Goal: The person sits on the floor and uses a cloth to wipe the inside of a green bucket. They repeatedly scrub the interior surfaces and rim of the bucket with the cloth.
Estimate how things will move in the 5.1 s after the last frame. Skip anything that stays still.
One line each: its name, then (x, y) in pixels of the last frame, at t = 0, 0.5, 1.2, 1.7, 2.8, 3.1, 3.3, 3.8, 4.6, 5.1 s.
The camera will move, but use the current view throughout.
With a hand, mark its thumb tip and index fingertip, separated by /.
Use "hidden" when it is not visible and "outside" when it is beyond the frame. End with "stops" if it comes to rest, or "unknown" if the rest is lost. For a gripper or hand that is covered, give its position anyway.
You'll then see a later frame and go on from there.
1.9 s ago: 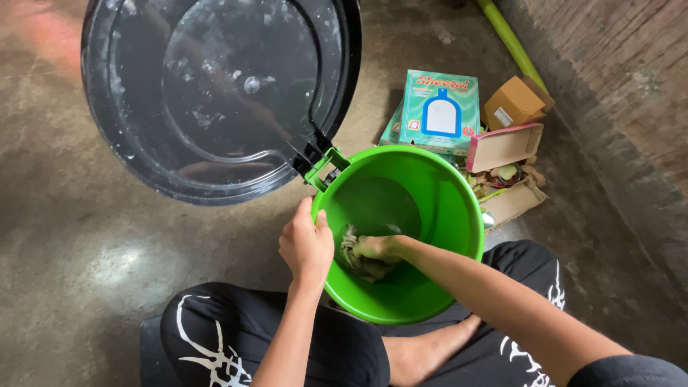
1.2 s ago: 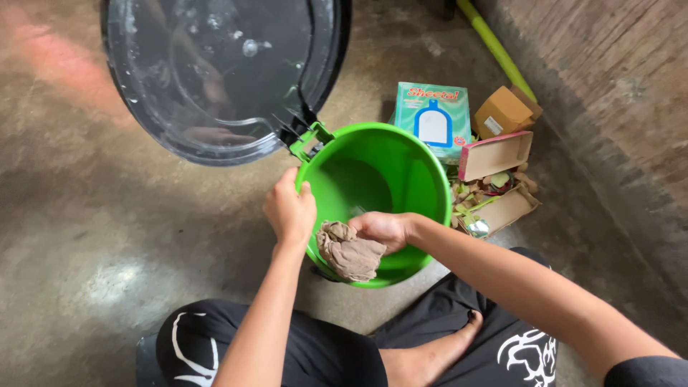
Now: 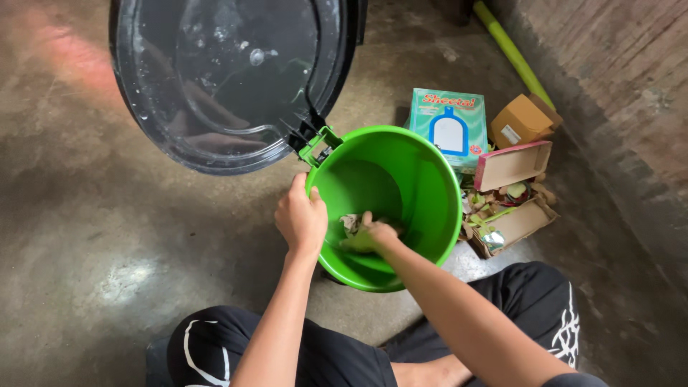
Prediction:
beige cleaning cloth: (356, 227) (349, 234) (346, 232) (344, 234) (371, 224) (355, 242) (348, 241) (348, 237) (375, 243) (374, 232)
left hand: (316, 188)/(312, 179) (315, 190)/(310, 181) (316, 191)/(312, 180) (316, 193)/(313, 179) (314, 201)/(307, 187) stops
right hand: (345, 246)/(371, 215) (352, 239)/(361, 227) (350, 243)/(346, 246) (352, 244)/(333, 235) (363, 226)/(371, 226) (345, 235)/(355, 235) (338, 232)/(350, 233) (342, 237)/(346, 239) (380, 243)/(359, 237) (369, 229)/(371, 222)

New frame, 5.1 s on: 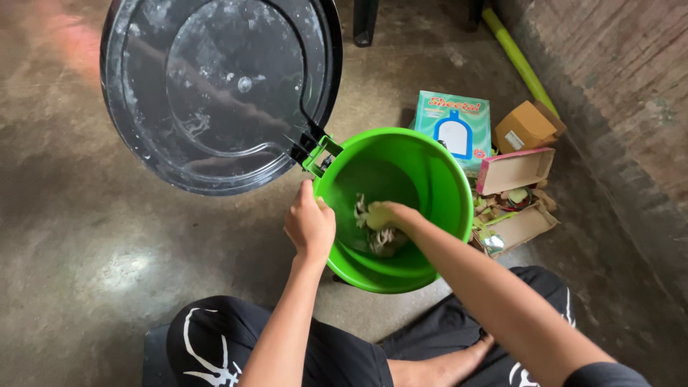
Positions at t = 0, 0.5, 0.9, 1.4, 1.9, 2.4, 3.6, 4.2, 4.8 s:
green pedal bin with black lid: (392, 210) (395, 208) (396, 204) (402, 212) (398, 208) (398, 208) (408, 214) (387, 198) (385, 192)
beige cleaning cloth: (376, 230) (353, 233) (356, 232) (355, 227) (365, 278) (362, 216) (386, 244) (391, 264) (333, 241)
left hand: (320, 199)/(314, 184) (323, 198)/(317, 184) (326, 196)/(321, 185) (329, 196)/(324, 184) (324, 194)/(318, 182) (326, 193)/(321, 182) (330, 199)/(326, 187) (315, 178)/(311, 166) (312, 176)/(307, 167)
right hand: (372, 227)/(373, 220) (342, 220)/(348, 228) (352, 229)/(352, 235) (355, 223)/(348, 225) (361, 270)/(340, 271) (360, 206)/(349, 202) (388, 253)/(391, 254) (393, 251)/(365, 252) (334, 267)/(334, 238)

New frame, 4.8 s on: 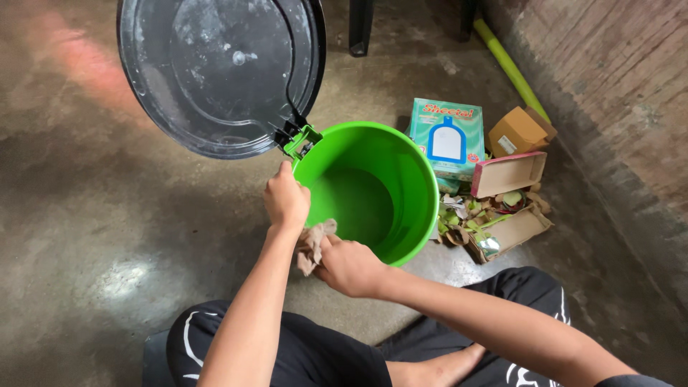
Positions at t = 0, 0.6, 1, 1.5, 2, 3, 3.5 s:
green pedal bin with black lid: (364, 197) (364, 194) (351, 189) (353, 190) (350, 196) stops
beige cleaning cloth: (315, 245) (369, 264) (350, 251) (343, 232) (370, 192) (369, 210) (386, 216)
left hand: (297, 182)/(292, 173) (300, 176)/(290, 162) (295, 192)/(275, 173) (293, 188)/(283, 178) (329, 166)/(325, 162) (322, 182)/(347, 164) (372, 225)/(345, 186)
right hand: (315, 271)/(317, 243) (388, 273)/(374, 259) (370, 256)/(356, 239) (355, 247)/(341, 215) (391, 178)/(362, 173) (461, 241)/(426, 208) (420, 185)/(424, 161)

